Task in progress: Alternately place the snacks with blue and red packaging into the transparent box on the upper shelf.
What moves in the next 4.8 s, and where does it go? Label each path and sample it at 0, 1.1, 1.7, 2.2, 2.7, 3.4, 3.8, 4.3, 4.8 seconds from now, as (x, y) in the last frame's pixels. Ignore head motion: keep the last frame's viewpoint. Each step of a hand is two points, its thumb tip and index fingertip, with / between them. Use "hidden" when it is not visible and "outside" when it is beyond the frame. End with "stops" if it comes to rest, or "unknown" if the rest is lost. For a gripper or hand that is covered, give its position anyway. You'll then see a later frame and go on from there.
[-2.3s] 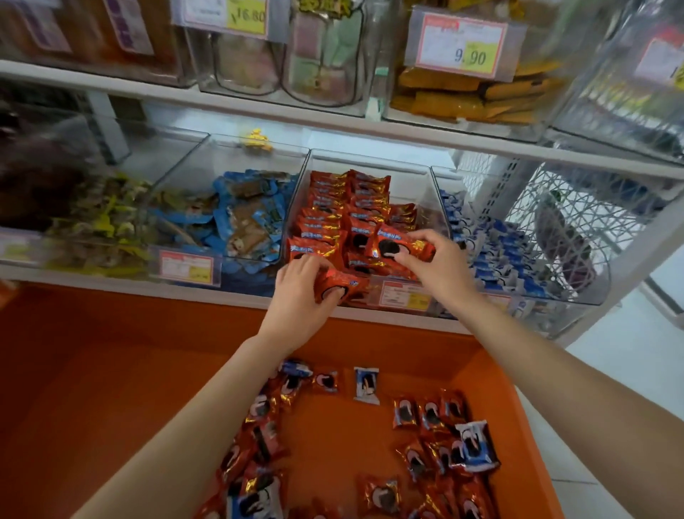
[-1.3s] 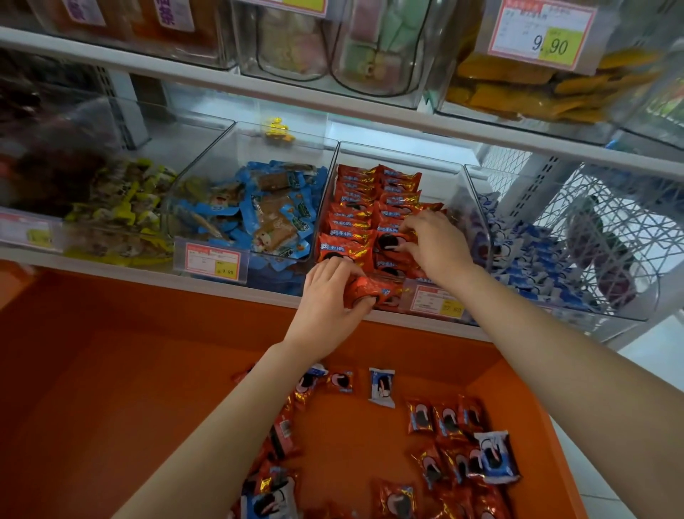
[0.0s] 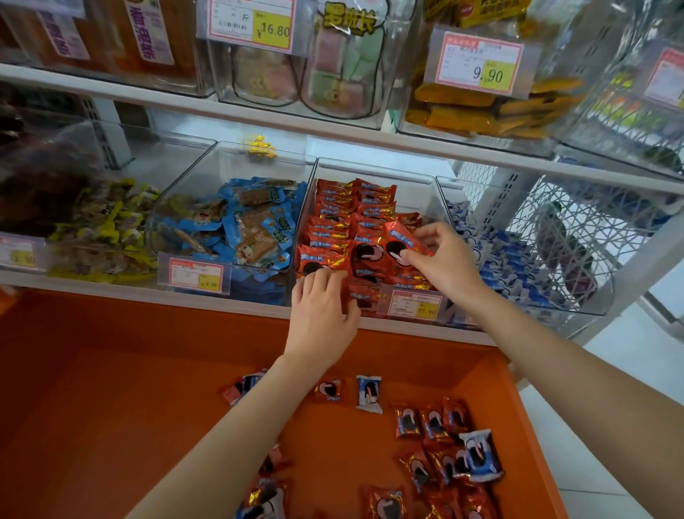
red Oreo snack packet: (403, 245) (373, 265) stops
red Oreo snack packet: hidden hidden hidden outside outside (378, 426) (391, 400) (432, 396) (431, 330)
blue Oreo snack packet: hidden hidden outside outside outside (421, 419) (435, 419) (463, 423) (523, 296)
left hand: (354, 293)/(345, 267) (354, 313)/(347, 277) (352, 471)/(357, 443) outside/(346, 509) outside/(334, 517) (393, 429)/(376, 418) (417, 411)/(391, 395) (448, 409)/(428, 393) (442, 337)/(427, 317)
right hand: (399, 248)/(412, 230) (383, 281)/(380, 267) (405, 470)/(397, 448) outside/(382, 517) outside/(384, 510) (423, 439)/(421, 411) (438, 443)/(434, 424) (464, 420)/(471, 395) (512, 299)/(526, 277)

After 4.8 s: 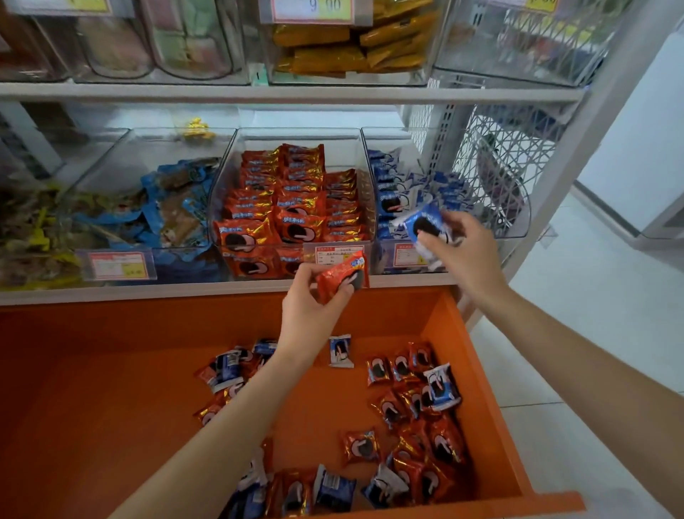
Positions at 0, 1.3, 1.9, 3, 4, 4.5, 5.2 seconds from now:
red Oreo snack packet: (341, 277) (329, 251) (322, 265) (319, 211) (294, 227) (295, 233) (295, 233)
blue Oreo snack packet: (426, 230) (394, 210) stops
left hand: (352, 282)/(336, 266) (336, 256)/(322, 238) (322, 269)/(305, 249) (297, 259)/(282, 228) (290, 277)/(282, 245) (311, 375)/(321, 349) (320, 502)/(336, 465)
right hand: (420, 235)/(436, 211) (399, 206)/(398, 190) (347, 236)/(346, 246) (314, 215)/(316, 191) (309, 251)/(296, 225) (363, 371)/(348, 338) (360, 449)/(352, 423)

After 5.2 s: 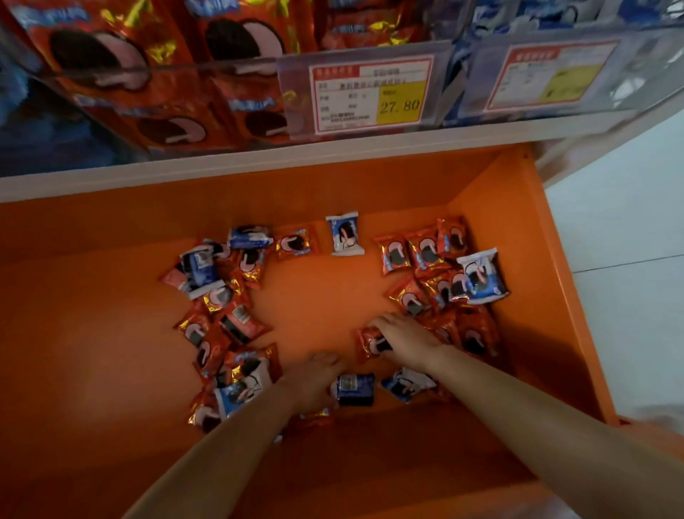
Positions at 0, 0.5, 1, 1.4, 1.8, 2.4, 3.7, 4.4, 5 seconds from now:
blue Oreo snack packet: (354, 390) (356, 387) (337, 342) (318, 334) (255, 285) (219, 167) outside outside outside
red Oreo snack packet: (373, 342) (379, 338) (382, 318) (410, 309) (387, 215) outside outside outside outside
left hand: (338, 400)/(351, 360) (349, 385)/(347, 365) (327, 343)/(328, 320) (313, 316)/(311, 300) (266, 264)/(260, 222) (233, 168)/(221, 104) outside outside outside
right hand: (378, 347)/(367, 318) (376, 347)/(378, 317) (372, 325)/(381, 298) (404, 312)/(408, 288) (387, 223)/(402, 174) outside outside outside outside

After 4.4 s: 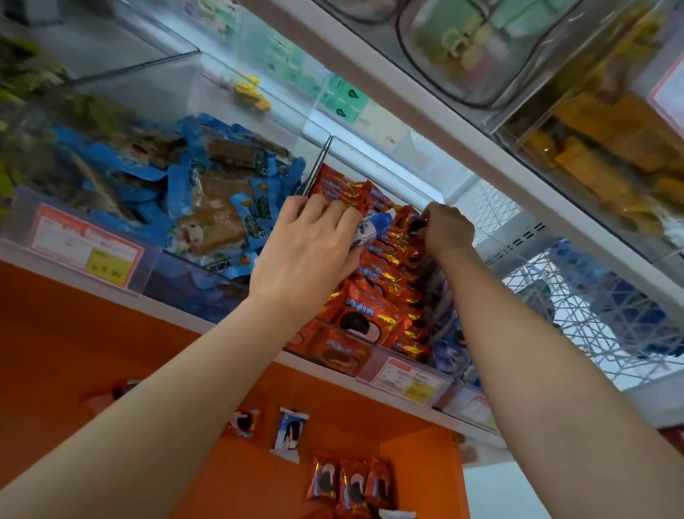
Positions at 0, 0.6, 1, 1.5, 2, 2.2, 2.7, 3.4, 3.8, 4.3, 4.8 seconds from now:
blue Oreo snack packet: (372, 227) (369, 224) (367, 233) (485, 304) (562, 363) (576, 373) (552, 359) (477, 352) (467, 342) (464, 344) (479, 356)
left hand: (354, 235)/(341, 218) (357, 235)/(339, 218) (361, 244)/(348, 223) (475, 313)/(476, 271) (566, 376)/(570, 357) (580, 435)/(574, 420) (484, 349)/(483, 315) (484, 346)/(468, 317) (485, 345)/(470, 315) (487, 345)/(472, 315) (430, 371)/(464, 342)
right hand: (425, 226)/(429, 215) (421, 229)/(422, 218) (426, 260)/(418, 232) (493, 297)/(476, 289) (596, 357)/(542, 351) (590, 382)/(546, 378) (567, 359)/(558, 347) (485, 356)/(482, 332) (477, 344)/(499, 314) (471, 346)/(495, 325) (485, 408)/(483, 374)

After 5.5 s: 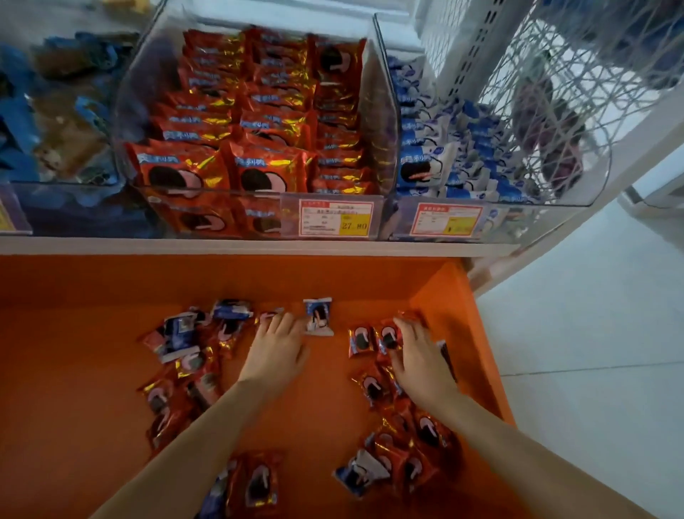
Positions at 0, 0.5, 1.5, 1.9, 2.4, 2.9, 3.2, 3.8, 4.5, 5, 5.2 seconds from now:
blue Oreo snack packet: (317, 317) (317, 317) (316, 337) (324, 332) (337, 341) (283, 256) (219, 100) (228, 53) (193, 43) stops
red Oreo snack packet: (410, 322) (403, 328) (367, 354) (369, 333) (388, 335) (407, 242) (370, 116) (335, 59) (342, 59) stops
left hand: (306, 338)/(308, 312) (321, 331)/(311, 304) (314, 348)/(313, 340) (326, 341)/(312, 319) (339, 346)/(327, 323) (290, 270)/(263, 223) (234, 119)/(194, 64) (235, 71)/(205, 31) (209, 54)/(174, 29) (214, 54)/(174, 26) (216, 56)/(181, 28)
right hand: (391, 341)/(395, 310) (391, 337)/(413, 313) (357, 359)/(374, 344) (357, 338)/(376, 310) (375, 343)/(382, 333) (401, 257)/(412, 225) (360, 119)/(377, 99) (343, 65)/(342, 35) (344, 58)/(347, 38) (343, 60)/(340, 39) (335, 61)/(341, 30)

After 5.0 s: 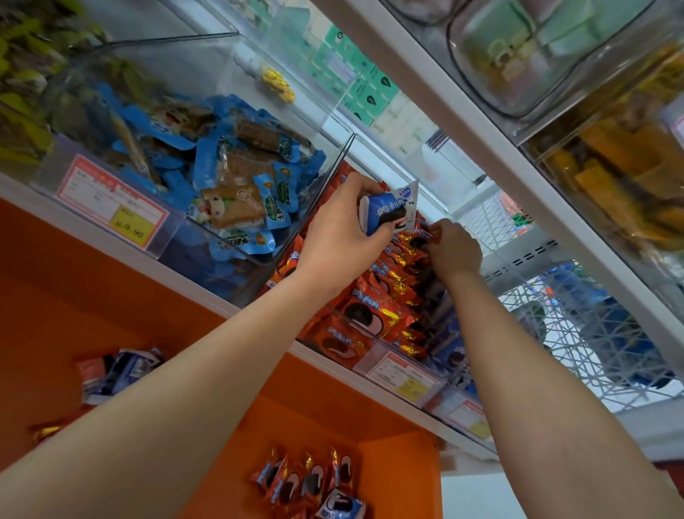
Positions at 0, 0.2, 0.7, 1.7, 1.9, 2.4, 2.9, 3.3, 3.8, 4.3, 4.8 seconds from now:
blue Oreo snack packet: (388, 211) (392, 213) (416, 235) (501, 389) (478, 373) (471, 372) stops
blue Oreo snack packet: (342, 506) (342, 506) (342, 506) (342, 506) (342, 506) (342, 506) (342, 506) (342, 506) (342, 506) (314, 467) (298, 446)
blue Oreo snack packet: (202, 379) (202, 379) (202, 379) (202, 379) (202, 379) (202, 379) (202, 379) (202, 379) (202, 379) (208, 389) (210, 431)
left hand: (392, 221)/(380, 193) (393, 223)/(384, 196) (406, 246)/(405, 212) (473, 363)/(477, 336) (464, 358)/(474, 334) (468, 359)/(474, 332) (408, 445)/(425, 414) (256, 476)/(274, 437) (217, 402)/(231, 365) (220, 417)/(223, 374) (206, 446)/(204, 410)
right hand: (430, 242)/(433, 227) (428, 242)/(441, 226) (429, 280)/(460, 236) (488, 392)/(511, 375) (470, 372)/(484, 353) (470, 370)/(477, 356) (447, 485)/(456, 455) (361, 506)/(371, 467) outside/(347, 480) (310, 480)/(328, 458) (291, 456)/(314, 432)

